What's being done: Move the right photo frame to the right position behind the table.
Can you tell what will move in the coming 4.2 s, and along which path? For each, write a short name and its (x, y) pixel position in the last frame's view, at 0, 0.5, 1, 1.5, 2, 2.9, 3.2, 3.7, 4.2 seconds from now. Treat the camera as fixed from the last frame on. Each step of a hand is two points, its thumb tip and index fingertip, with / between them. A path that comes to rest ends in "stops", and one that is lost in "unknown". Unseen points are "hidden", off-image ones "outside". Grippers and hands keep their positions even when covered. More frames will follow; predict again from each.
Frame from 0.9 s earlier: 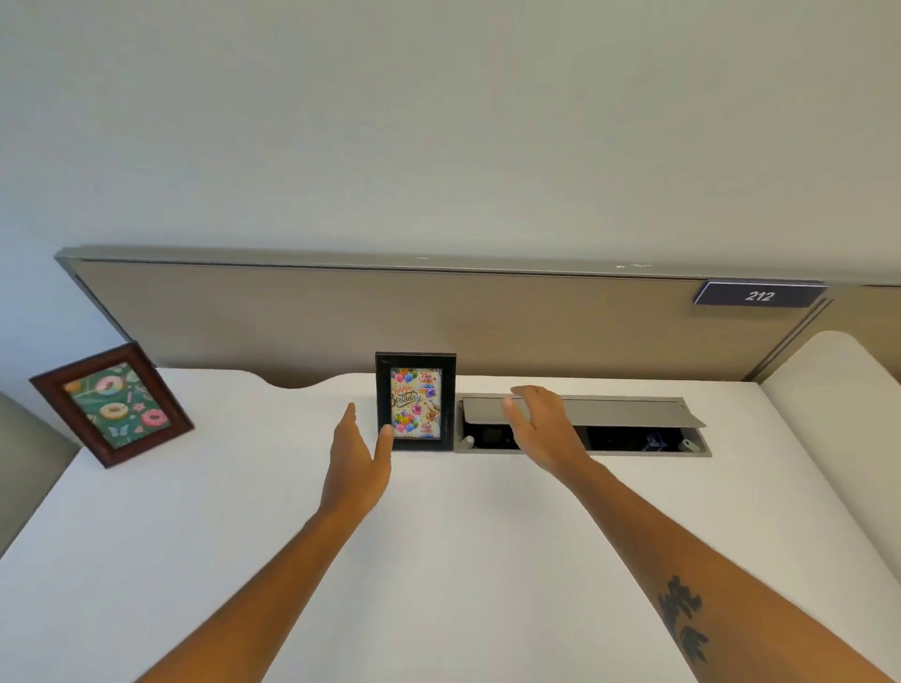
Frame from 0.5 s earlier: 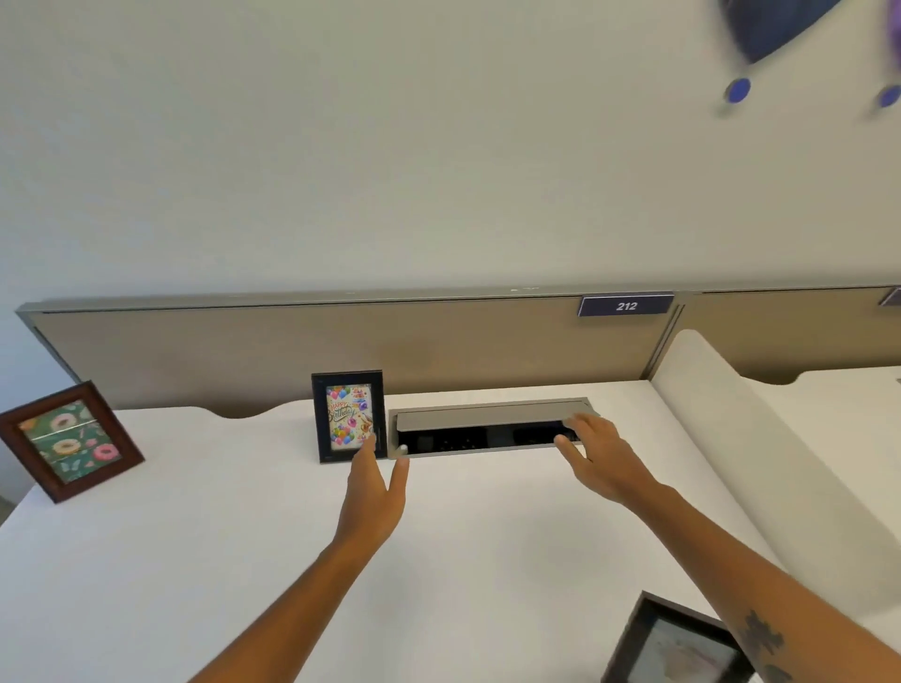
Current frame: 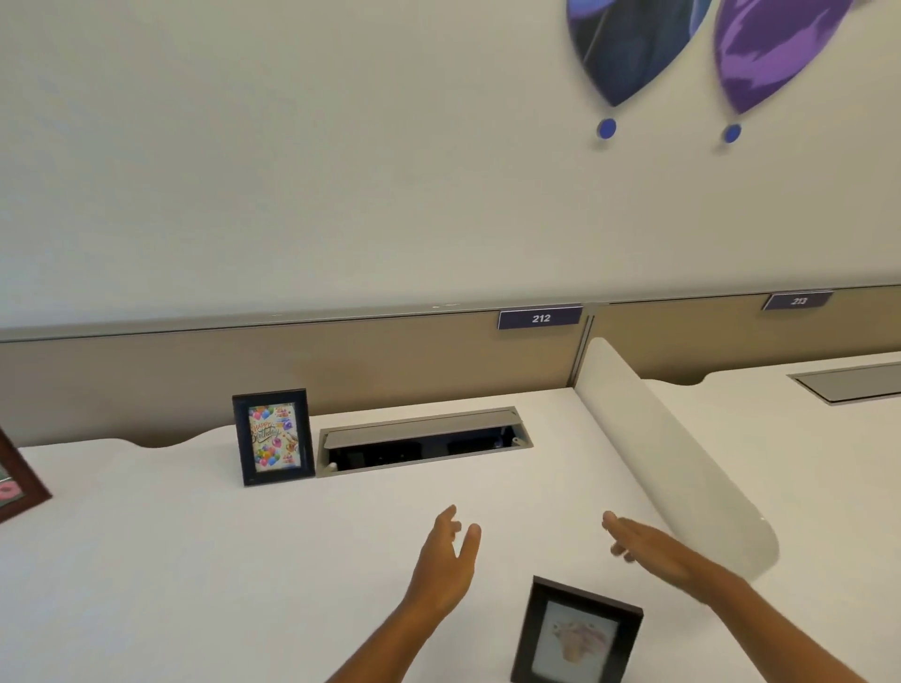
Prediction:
black photo frame with flower pot picture: (574, 644) (574, 644) (574, 644) (576, 645) (573, 637) (574, 564) (579, 493) (576, 406) (569, 404)
left hand: (476, 526)/(457, 506) (518, 553)/(523, 563) (526, 565)/(540, 580) (528, 581)/(549, 595) (532, 570)/(549, 593) (536, 499)/(556, 519) (547, 447)/(565, 461) (553, 366)/(564, 384) (547, 364)/(549, 384)
right hand: (603, 511)/(605, 533) (619, 546)/(587, 578) (637, 570)/(597, 595) (644, 595)/(593, 622) (637, 582)/(589, 598) (625, 508)/(592, 530) (625, 453)/(609, 467) (604, 375)/(600, 382) (593, 371)/(588, 379)

